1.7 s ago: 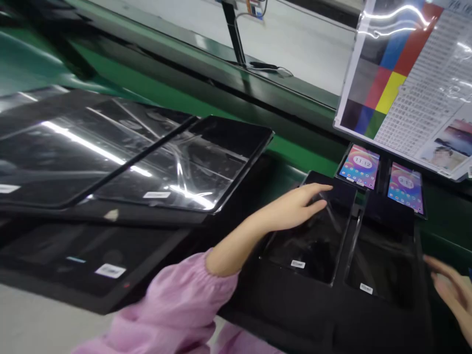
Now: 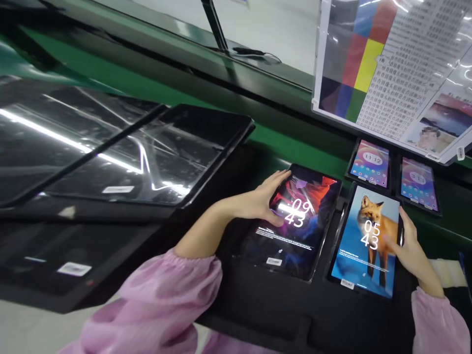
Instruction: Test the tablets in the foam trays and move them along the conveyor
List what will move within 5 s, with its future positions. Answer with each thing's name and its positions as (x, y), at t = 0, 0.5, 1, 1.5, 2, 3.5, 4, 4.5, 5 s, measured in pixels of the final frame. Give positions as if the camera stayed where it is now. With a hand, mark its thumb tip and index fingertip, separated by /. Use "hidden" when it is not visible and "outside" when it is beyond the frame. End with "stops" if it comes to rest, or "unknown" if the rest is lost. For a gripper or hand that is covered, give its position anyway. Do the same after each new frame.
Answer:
left hand: (284, 222)/(291, 171) (282, 201)/(273, 173) (268, 271)/(263, 207) (276, 260)/(267, 199) (278, 247)/(291, 242) (287, 274)/(296, 269) (288, 268)/(290, 267) (288, 257)/(288, 244) (276, 249)/(283, 238)
right hand: (384, 234)/(398, 209) (384, 235)/(403, 209) (362, 288)/(368, 227) (386, 247)/(405, 215) (387, 274)/(402, 226) (388, 279)/(407, 224) (387, 277)/(401, 225) (383, 276)/(397, 226) (379, 271)/(395, 223)

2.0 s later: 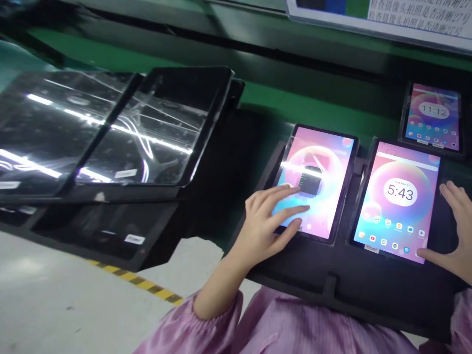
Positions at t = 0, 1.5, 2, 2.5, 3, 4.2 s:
left hand: (294, 214)/(306, 209) (304, 240)/(316, 232) (304, 235)/(309, 231) (305, 223)/(302, 212) (292, 215)/(295, 205) (293, 134)/(299, 144)
right hand: (416, 237)/(441, 188) (418, 243)/(449, 185) (416, 241)/(440, 187) (411, 240)/(432, 187) (407, 236)/(431, 185) (419, 198)/(426, 171)

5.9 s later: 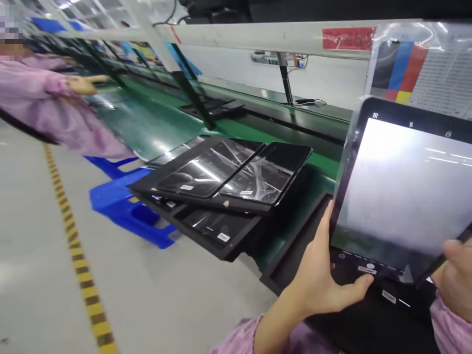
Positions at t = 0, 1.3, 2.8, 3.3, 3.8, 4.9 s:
tablet in clear film: (406, 192) (409, 185) (353, 234) (327, 249) stops
left hand: (368, 277)/(330, 202) (375, 274)/(328, 206) (302, 228)/(320, 227) (296, 236)/(307, 238) (296, 281)/(310, 268) (320, 340)/(332, 306)
right hand: (433, 231)/(441, 203) (417, 237)/(447, 207) (386, 280)/(397, 236) unknown

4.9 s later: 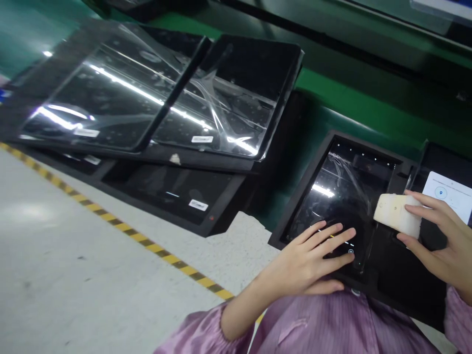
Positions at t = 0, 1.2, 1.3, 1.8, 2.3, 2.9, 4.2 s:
pale foam block: (398, 214) (394, 215) (394, 215) (394, 216) (457, 237) outside outside
left hand: (347, 294)/(352, 258) (325, 276)/(329, 247) (326, 275)/(329, 248) (321, 247)/(329, 230) (341, 185)/(351, 167) (393, 199)/(392, 189) (419, 205)/(418, 194)
right hand: (400, 229)/(404, 212) (394, 227)/(395, 210) (393, 227)/(395, 210) (399, 234)/(399, 214) outside (448, 217)/(439, 203) (453, 231)/(456, 209)

